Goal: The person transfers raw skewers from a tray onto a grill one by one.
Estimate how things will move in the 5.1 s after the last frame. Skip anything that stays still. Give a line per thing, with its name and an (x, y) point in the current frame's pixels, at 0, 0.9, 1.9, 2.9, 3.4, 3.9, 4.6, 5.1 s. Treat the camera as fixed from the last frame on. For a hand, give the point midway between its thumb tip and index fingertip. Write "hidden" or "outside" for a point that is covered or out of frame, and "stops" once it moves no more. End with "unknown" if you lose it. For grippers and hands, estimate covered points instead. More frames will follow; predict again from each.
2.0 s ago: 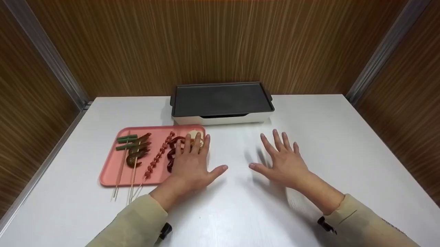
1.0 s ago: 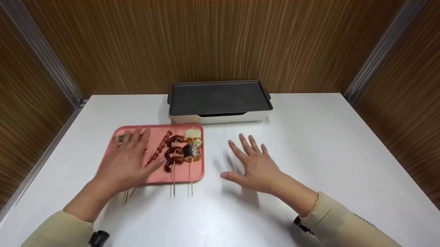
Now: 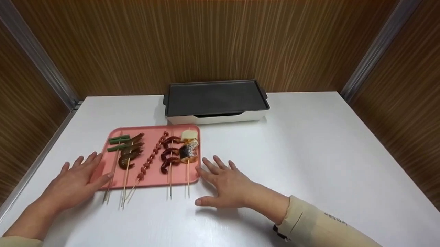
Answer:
fish and white chunk skewer: (188, 149) (187, 149) (181, 150) stops
octopus tentacle skewer: (170, 154) (169, 153) (164, 154) stops
green vegetable skewer: (119, 143) (116, 144) (107, 145) (106, 145) (107, 144) (110, 144) stops
left hand: (112, 163) (113, 168) (108, 171) stops

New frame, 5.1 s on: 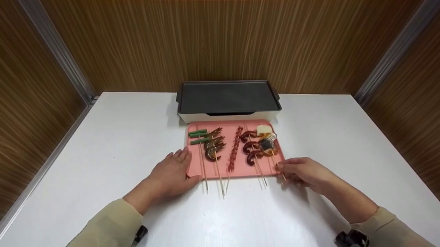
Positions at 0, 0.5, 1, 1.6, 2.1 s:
fish and white chunk skewer: (267, 143) (269, 141) (276, 134) (281, 101) (274, 84)
right hand: (280, 166) (284, 165) (296, 162) (296, 130) (284, 107)

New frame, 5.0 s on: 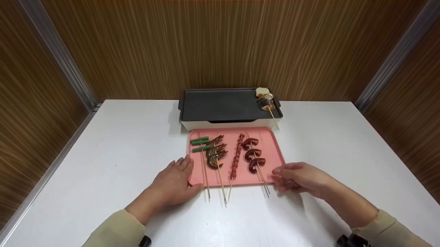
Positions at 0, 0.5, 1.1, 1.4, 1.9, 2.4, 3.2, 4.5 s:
octopus tentacle skewer: (253, 154) (253, 154) (254, 154) (254, 153) (255, 153) (256, 148) (259, 116) (253, 96)
right hand: (277, 170) (275, 176) (269, 178) (268, 180) (267, 180) (270, 178) (273, 148) (258, 117)

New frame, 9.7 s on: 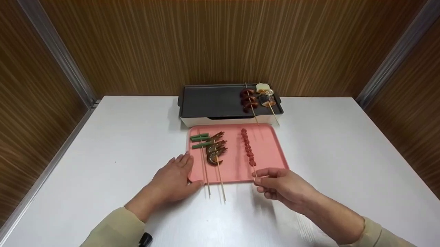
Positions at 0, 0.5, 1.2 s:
red meat skewer: (248, 148) (247, 129) (236, 85)
right hand: (256, 176) (260, 161) (246, 114)

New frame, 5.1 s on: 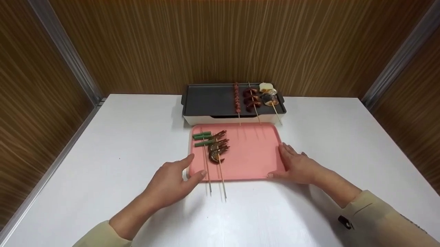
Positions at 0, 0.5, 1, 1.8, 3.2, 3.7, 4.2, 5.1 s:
green vegetable skewer: (203, 139) (203, 139) (203, 139) (203, 138) (204, 91) (198, 80) (197, 86) (198, 92)
left hand: (203, 161) (210, 171) (214, 171) (213, 173) (208, 135) (205, 119) stops

